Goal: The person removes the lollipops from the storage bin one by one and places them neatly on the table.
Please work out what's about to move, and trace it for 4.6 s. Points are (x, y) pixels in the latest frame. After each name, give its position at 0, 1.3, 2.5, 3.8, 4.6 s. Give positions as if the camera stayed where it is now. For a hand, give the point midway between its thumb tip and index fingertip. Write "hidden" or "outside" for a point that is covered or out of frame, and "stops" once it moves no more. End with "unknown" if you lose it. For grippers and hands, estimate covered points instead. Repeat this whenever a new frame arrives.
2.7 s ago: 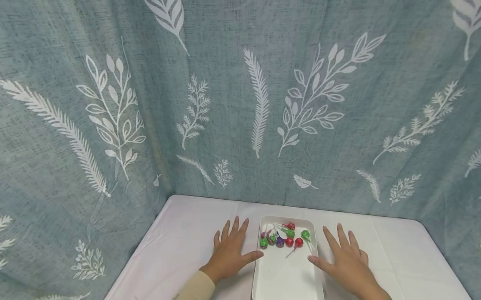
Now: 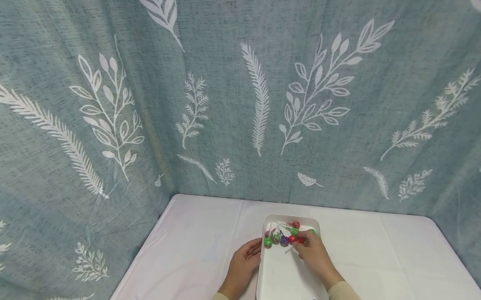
red lollipop: (300, 241) (295, 243) (310, 232) (340, 236) (354, 240)
right hand: (285, 235) (282, 239) (299, 228) (328, 231) (341, 233)

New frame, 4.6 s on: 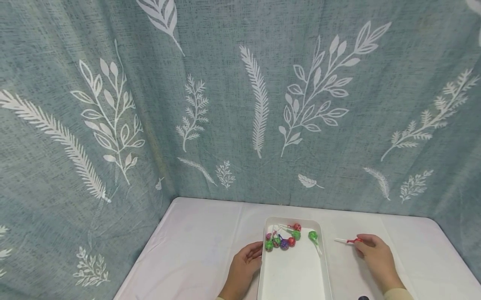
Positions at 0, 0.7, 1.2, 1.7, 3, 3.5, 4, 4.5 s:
right hand: (343, 235) (345, 237) (345, 237) (346, 237) (351, 233) (339, 226) (329, 226) (315, 226)

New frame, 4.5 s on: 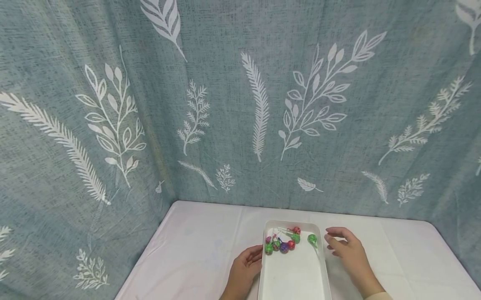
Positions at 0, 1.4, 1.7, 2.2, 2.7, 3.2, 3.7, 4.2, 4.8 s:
red lollipop: (291, 245) (291, 245) (291, 245) (291, 245) (291, 244) (292, 248) (295, 248) (297, 245) (300, 242)
right hand: (314, 229) (286, 232) (283, 234) (281, 238) (279, 240) (280, 245) (282, 244) (284, 240) (287, 237)

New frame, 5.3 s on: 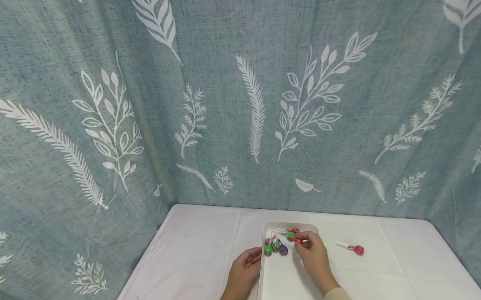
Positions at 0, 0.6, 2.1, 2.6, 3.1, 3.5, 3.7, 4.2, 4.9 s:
red lollipop: (298, 241) (298, 239) (312, 240) (318, 239) (326, 243) (331, 245) (335, 247) (343, 251) (354, 255)
right hand: (286, 237) (286, 234) (301, 233) (306, 233) (315, 236) (320, 239) (324, 240) (331, 245) (342, 249)

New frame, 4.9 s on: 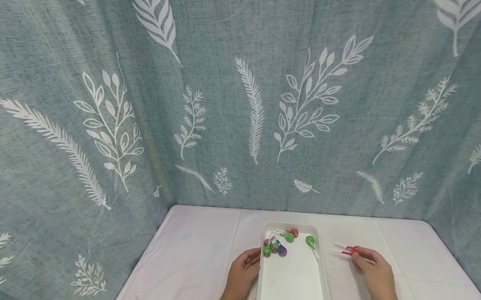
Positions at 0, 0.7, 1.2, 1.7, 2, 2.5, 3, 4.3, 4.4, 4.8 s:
right hand: (340, 248) (347, 250) (347, 250) (349, 251) (350, 250) (347, 245) (339, 240) (312, 236) (309, 237) (299, 236)

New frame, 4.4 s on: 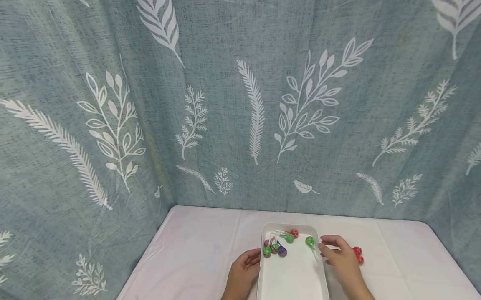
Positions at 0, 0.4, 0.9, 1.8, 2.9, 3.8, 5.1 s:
right hand: (309, 237) (299, 237) (288, 238) (277, 238) (270, 247) (270, 247) (275, 240)

